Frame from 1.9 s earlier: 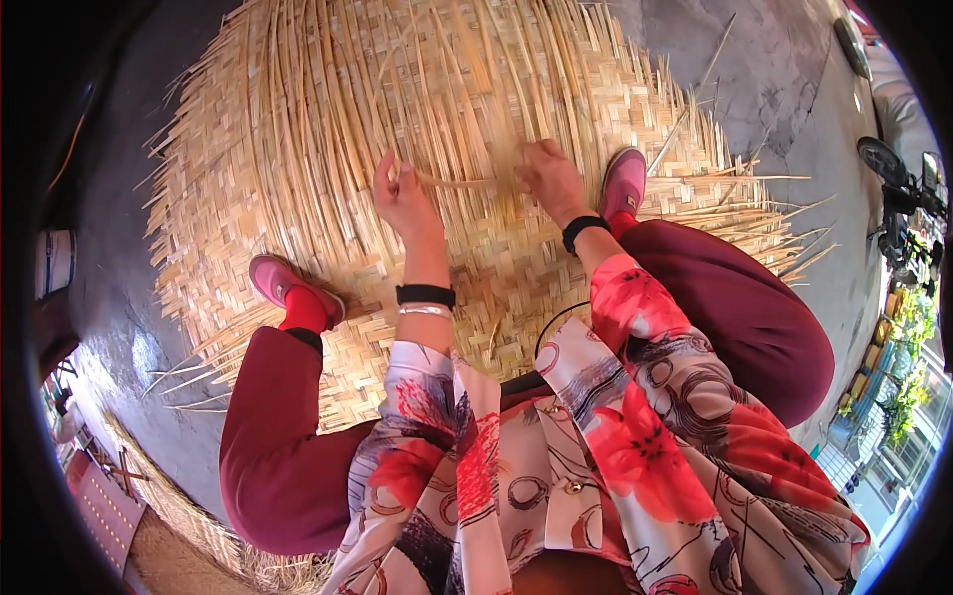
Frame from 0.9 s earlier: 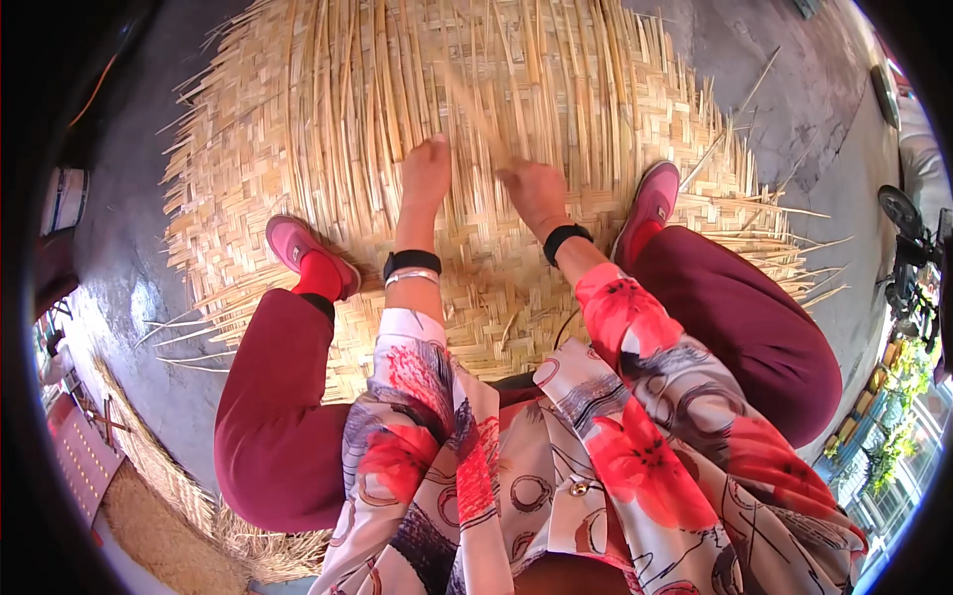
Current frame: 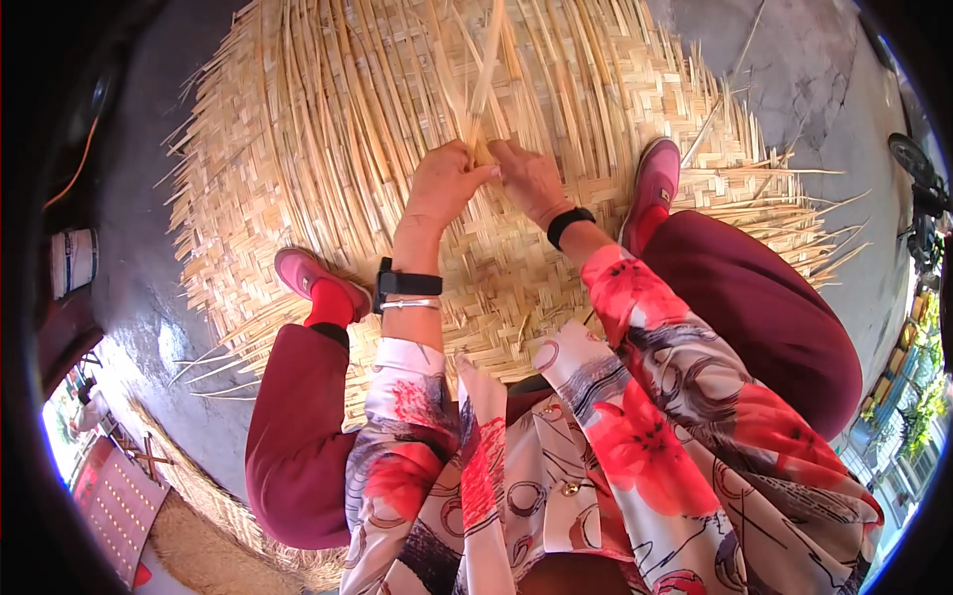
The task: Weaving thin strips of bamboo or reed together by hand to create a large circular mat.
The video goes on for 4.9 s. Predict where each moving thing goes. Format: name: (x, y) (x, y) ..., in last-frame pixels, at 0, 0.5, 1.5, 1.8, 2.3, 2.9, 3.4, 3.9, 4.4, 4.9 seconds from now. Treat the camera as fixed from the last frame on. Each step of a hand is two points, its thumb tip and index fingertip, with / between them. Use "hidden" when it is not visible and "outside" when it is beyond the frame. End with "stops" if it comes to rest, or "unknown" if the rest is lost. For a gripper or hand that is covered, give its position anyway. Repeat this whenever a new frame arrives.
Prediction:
small bunch of bamboo strips: (479, 97) (493, 123) hidden hidden hidden hidden hidden hidden hidden hidden
small bunch of bamboo strips: hidden hidden (491, 103) (478, 102) (475, 133) (458, 133) hidden hidden hidden hidden
thin bamboo strip: hidden hidden hidden hidden hidden (418, 197) (385, 246) (384, 251) (382, 255) (381, 259)
left hand: (501, 172)/(472, 169) (466, 213)/(454, 217) (423, 171)/(414, 167) (458, 158)/(443, 152) (456, 185)/(449, 184) (364, 196)/(359, 175) (283, 233)/(259, 234) outside outside (104, 322)/(100, 329)
right hand: (494, 162)/(497, 151) (548, 182)/(531, 166) (464, 183)/(480, 196) (477, 181)/(496, 195) (470, 171)/(474, 187) (460, 189)/(456, 189) (459, 159)/(455, 144) (223, 364)/(225, 314) outside (414, 202)/(425, 184)

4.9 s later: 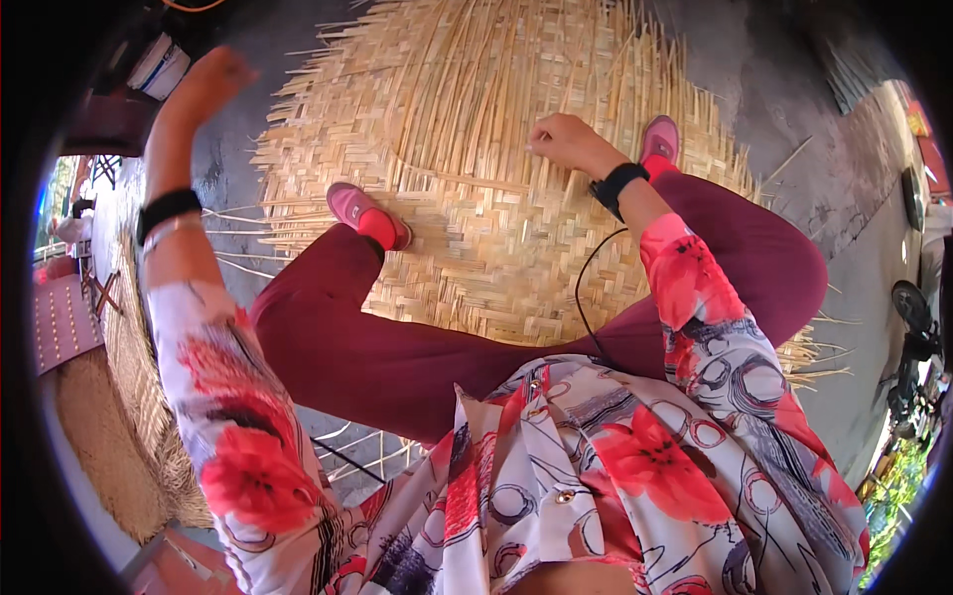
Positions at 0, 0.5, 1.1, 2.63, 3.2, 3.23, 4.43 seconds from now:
small bunch of bamboo strips: hidden hidden (540, 134) (420, 150) (503, 106) (506, 105) (443, 131)
left hand: (240, 70)/(226, 75) (426, 187)/(424, 196) (504, 144)/(494, 139) (379, 142)/(379, 138) (476, 153)/(464, 150) (475, 156)/(464, 156) (449, 170)/(455, 158)
right hand: (522, 148)/(531, 145) (489, 187)/(487, 182) (515, 179)/(523, 182) (459, 180)/(467, 182) (488, 174)/(497, 188) (486, 174)/(495, 188) (461, 181)/(460, 181)

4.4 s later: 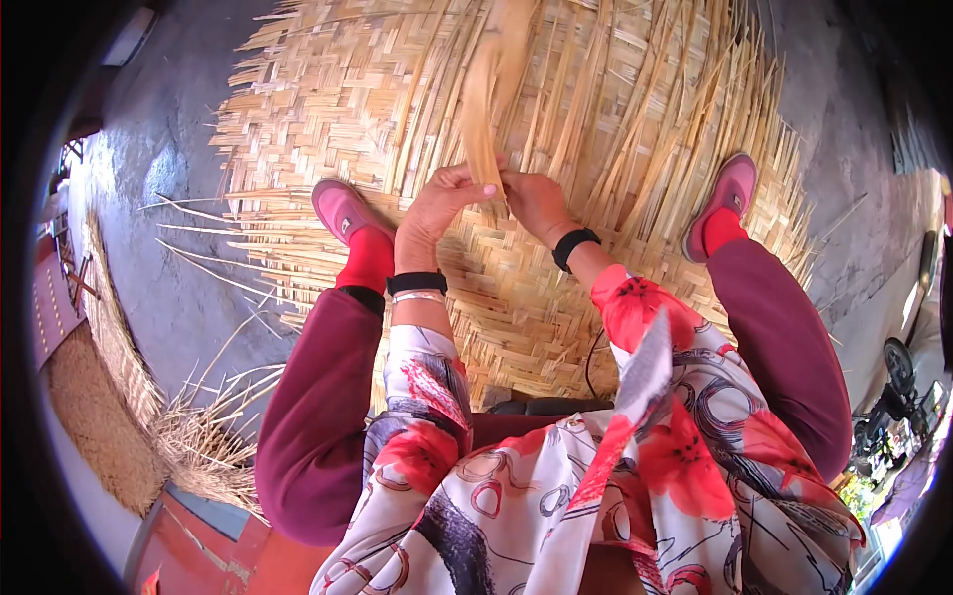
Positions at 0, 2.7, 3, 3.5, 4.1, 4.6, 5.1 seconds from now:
long bamboo strip: hidden hidden (559, 109) (543, 103) (518, 80) (468, 95) (475, 94)
left hand: (488, 187)/(496, 166) (123, 114)/(123, 94) (434, 121)/(435, 116) (456, 136)/(447, 131) (467, 142)/(446, 142) (450, 158)/(451, 154) (438, 143)/(443, 152)
right hand: (496, 188)/(494, 185) (488, 161)/(491, 169) (488, 170)/(483, 184) (487, 171)/(493, 192) (476, 162)/(477, 157) (459, 172)/(465, 162) (464, 170)/(470, 166)

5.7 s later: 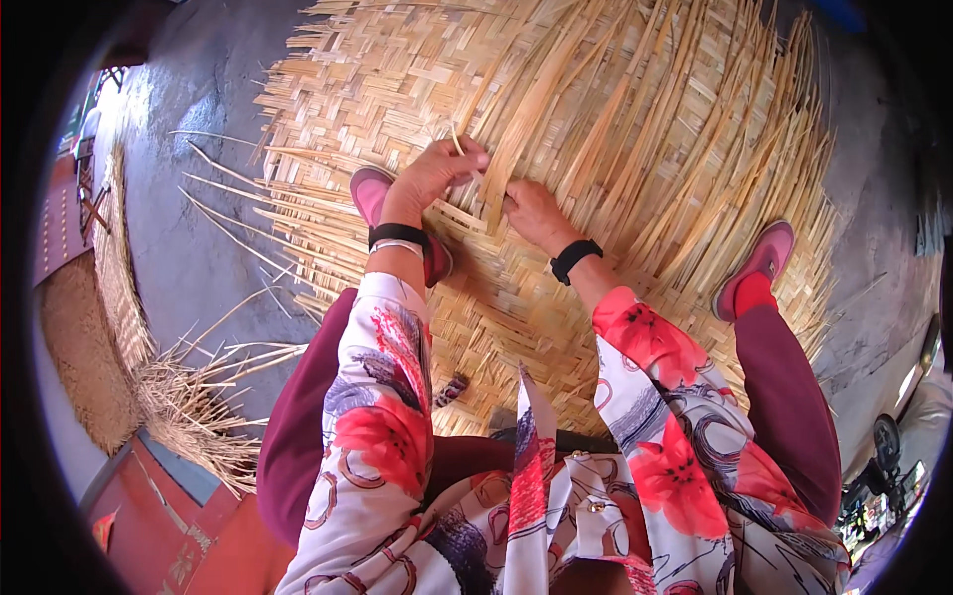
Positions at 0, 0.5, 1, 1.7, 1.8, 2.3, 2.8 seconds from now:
left hand: (475, 152)/(477, 157) (406, 135)/(394, 114) (419, 195)/(417, 189) (550, 198)/(560, 190) (599, 253)/(615, 246) (590, 261)/(609, 241) (642, 120)/(625, 125)
right hand: (500, 202)/(498, 195) (533, 220)/(527, 192) (519, 260)/(523, 238) (597, 290)/(603, 260) (608, 293)/(619, 263) (783, 325)/(802, 305) (675, 540)/(670, 536)

